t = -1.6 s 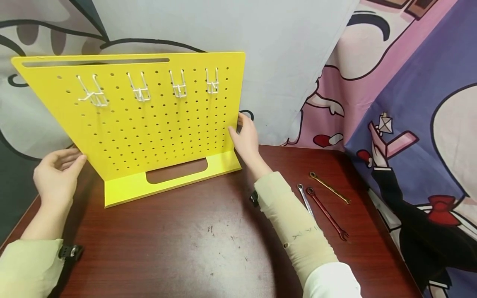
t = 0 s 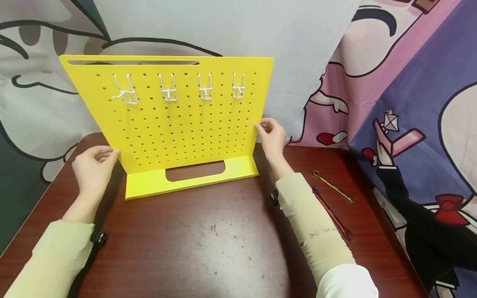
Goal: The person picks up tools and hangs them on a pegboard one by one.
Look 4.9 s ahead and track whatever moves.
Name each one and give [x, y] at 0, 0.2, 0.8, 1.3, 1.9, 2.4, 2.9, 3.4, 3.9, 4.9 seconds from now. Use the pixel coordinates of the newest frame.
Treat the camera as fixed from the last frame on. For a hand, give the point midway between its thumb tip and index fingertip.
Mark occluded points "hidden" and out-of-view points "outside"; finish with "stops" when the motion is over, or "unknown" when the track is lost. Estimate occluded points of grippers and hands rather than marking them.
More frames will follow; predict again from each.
yellow pegboard: [182, 122] [192, 120] [214, 118] [227, 119] stops
left hand: [111, 149] [122, 145] [147, 137] [160, 135] [155, 124] [134, 66] [161, 53] [166, 56] stops
right hand: [257, 122] [266, 124] [284, 128] [296, 133] [296, 133] [296, 133] [296, 134] [296, 134] [304, 142] [327, 176]

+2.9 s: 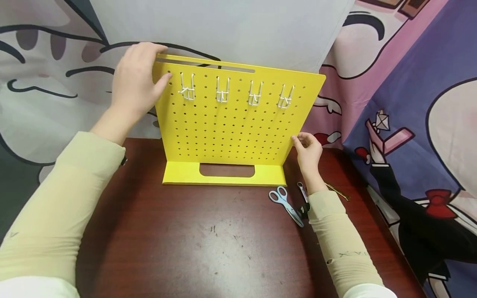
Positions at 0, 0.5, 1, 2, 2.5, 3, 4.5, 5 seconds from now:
gold wrench: [330, 187] [330, 187] [330, 187] [330, 187] [330, 187] [330, 187] [327, 184] [324, 178]
right hand: [295, 136] [295, 135] [303, 143] [325, 177] [325, 182] [324, 182] [324, 183] [321, 177]

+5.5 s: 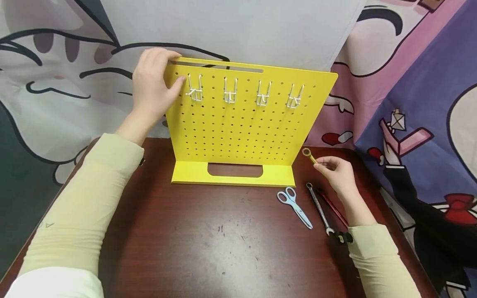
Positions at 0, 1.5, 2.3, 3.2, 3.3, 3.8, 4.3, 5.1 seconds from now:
gold wrench: [320, 168] [298, 131] [291, 123] [286, 119] stops
right hand: [317, 163] [298, 122] [292, 116] [311, 160] [314, 165] [329, 190] [334, 204] [333, 207]

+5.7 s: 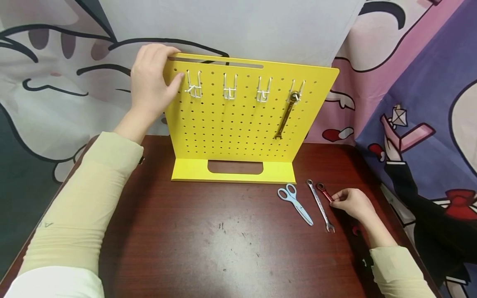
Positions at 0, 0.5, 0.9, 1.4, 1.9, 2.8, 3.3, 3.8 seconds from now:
red wrench: [338, 208] [339, 208] [340, 210] [335, 204] [320, 196] [284, 172] [273, 154] [267, 135]
right hand: [333, 205] [333, 204] [332, 203] [329, 195] [316, 184] [281, 166] [270, 149] [266, 128]

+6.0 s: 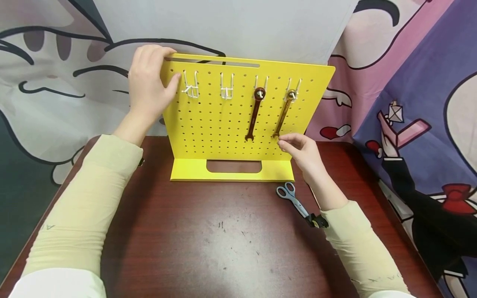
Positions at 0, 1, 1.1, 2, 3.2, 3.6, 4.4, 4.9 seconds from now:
silver wrench: hidden [319, 203] [319, 203] [319, 203] [321, 203] [321, 201] [319, 198] [305, 191]
right hand: [280, 140] [311, 182] [313, 184] [316, 195] [316, 195] [317, 195] [314, 194] [301, 186]

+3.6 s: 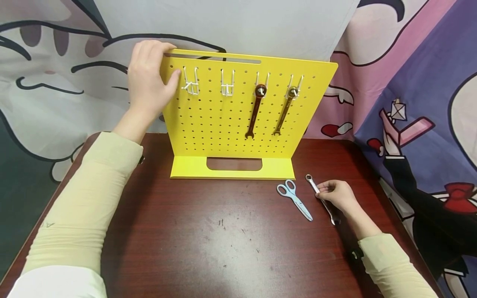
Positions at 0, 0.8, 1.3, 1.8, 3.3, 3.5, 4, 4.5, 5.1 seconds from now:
silver wrench: [322, 199] [320, 196] [306, 189] [285, 182] [235, 130] [233, 125] [230, 121] [229, 117] [226, 116]
right hand: [318, 194] [314, 192] [302, 185] [282, 179] [231, 126] [230, 120] [227, 115] stops

